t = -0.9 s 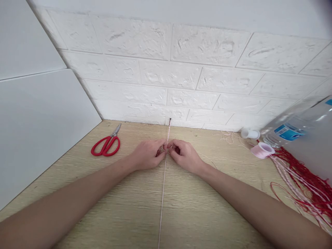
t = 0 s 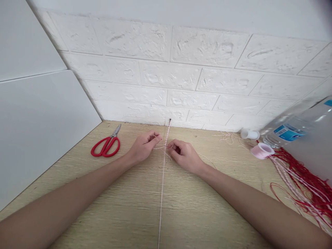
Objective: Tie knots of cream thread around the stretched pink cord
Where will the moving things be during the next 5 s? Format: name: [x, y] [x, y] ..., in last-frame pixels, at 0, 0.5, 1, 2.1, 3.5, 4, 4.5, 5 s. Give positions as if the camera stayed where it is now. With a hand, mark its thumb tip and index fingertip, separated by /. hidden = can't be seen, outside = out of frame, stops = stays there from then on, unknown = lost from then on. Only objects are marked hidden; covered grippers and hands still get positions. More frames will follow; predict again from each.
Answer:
thin cream thread: [163, 147] [165, 149] [166, 149] [174, 142] [176, 155] stops
left hand: [161, 138]/[161, 141] [163, 140]/[160, 147] [162, 140]/[160, 147] [162, 142]/[150, 149] [162, 148]/[161, 148] stops
right hand: [172, 151]/[168, 151] [171, 152]/[169, 151] [173, 152]/[171, 152] [195, 131]/[194, 128] [183, 136]/[178, 147] [185, 136]/[185, 148] [183, 135]/[179, 140] [192, 142]/[197, 145]

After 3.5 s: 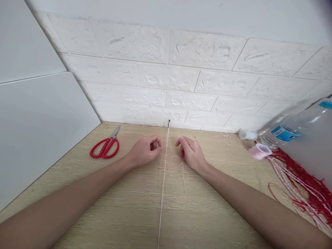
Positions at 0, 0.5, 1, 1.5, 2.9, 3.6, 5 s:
right hand: [182, 138]/[177, 148] [184, 137]/[184, 149] [182, 136]/[179, 141] [191, 143]/[196, 146] [185, 151]/[185, 150] [182, 149]/[183, 148] [176, 171]/[172, 171]

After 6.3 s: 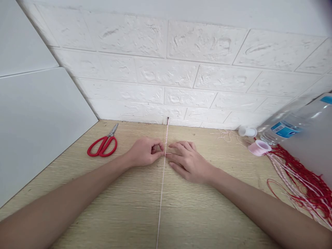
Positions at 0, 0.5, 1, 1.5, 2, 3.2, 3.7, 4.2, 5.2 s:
thin cream thread: [167, 152] [167, 151] [167, 152] [167, 151] [167, 150] [167, 152] [166, 152] [166, 152] [158, 149]
left hand: [163, 153]/[162, 152] [164, 153]/[161, 154] [163, 150]/[160, 153] [165, 152]/[160, 155] [163, 148]/[160, 150] [163, 150]/[165, 152] [164, 152]/[167, 154] [162, 148]/[165, 149] [153, 134]/[153, 129]

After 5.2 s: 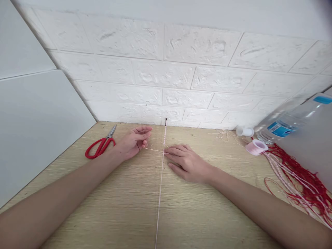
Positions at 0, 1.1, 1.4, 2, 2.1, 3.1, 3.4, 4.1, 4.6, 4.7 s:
thin cream thread: [157, 150] [157, 150] [165, 150] [172, 147] [172, 147] [163, 151] stops
left hand: [152, 136]/[151, 130] [143, 136]/[148, 128] [153, 139]/[154, 133] [155, 140]/[153, 131] [155, 140]/[153, 131] [153, 157]/[148, 157] [158, 155]/[153, 154] [158, 153]/[156, 150] [155, 150]/[149, 155] [152, 148]/[146, 154]
right hand: [171, 166]/[163, 158] [174, 162]/[169, 160] [177, 153]/[177, 149] [181, 144]/[183, 149] [183, 141]/[185, 146] [177, 152]/[176, 150] [175, 155]/[181, 157] [176, 154]/[178, 150] [176, 155]/[176, 156] [178, 155]/[178, 155]

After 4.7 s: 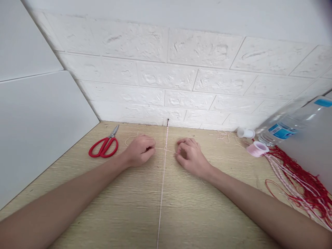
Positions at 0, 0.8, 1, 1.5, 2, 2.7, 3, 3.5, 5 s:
thin cream thread: [165, 150] [165, 148] [165, 148] [165, 147] [165, 147] [165, 145] [166, 145] [167, 146] [172, 148]
left hand: [154, 148]/[148, 154] [164, 146]/[163, 151] [164, 147]/[161, 153] [161, 145]/[152, 153] [156, 145]/[149, 152] [156, 147]/[149, 153] [161, 151]/[152, 157] [166, 160]/[163, 163] [162, 144]/[155, 152]
right hand: [179, 155]/[179, 156] [168, 152]/[171, 151] [169, 152]/[173, 155] [173, 152]/[178, 158] [175, 149]/[180, 155] [176, 149]/[180, 152] [174, 145]/[177, 151] [167, 146]/[174, 153] [184, 136]/[184, 134]

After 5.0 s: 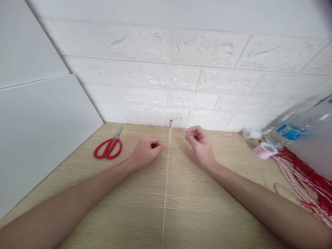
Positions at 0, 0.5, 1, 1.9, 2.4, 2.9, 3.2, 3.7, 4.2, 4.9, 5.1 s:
thin cream thread: [175, 149] [167, 153] [176, 145] [177, 145] [173, 154] [174, 154] [174, 155] [172, 154] [170, 155] [163, 153] [165, 153]
left hand: [166, 145]/[159, 153] [168, 145]/[163, 155] [163, 141]/[153, 149] [162, 144]/[154, 151] [162, 142]/[155, 150] [166, 148]/[163, 151] [166, 148]/[159, 155] [165, 154]/[167, 152] [167, 153]/[165, 155] [155, 130]/[151, 134] [157, 138]/[155, 139]
right hand: [187, 137]/[188, 134] [165, 161]/[164, 164] [195, 141]/[198, 149] [194, 141]/[194, 144] [178, 167]/[180, 170] [175, 173]/[172, 173] [175, 173]/[172, 168] [175, 171]/[170, 161] stops

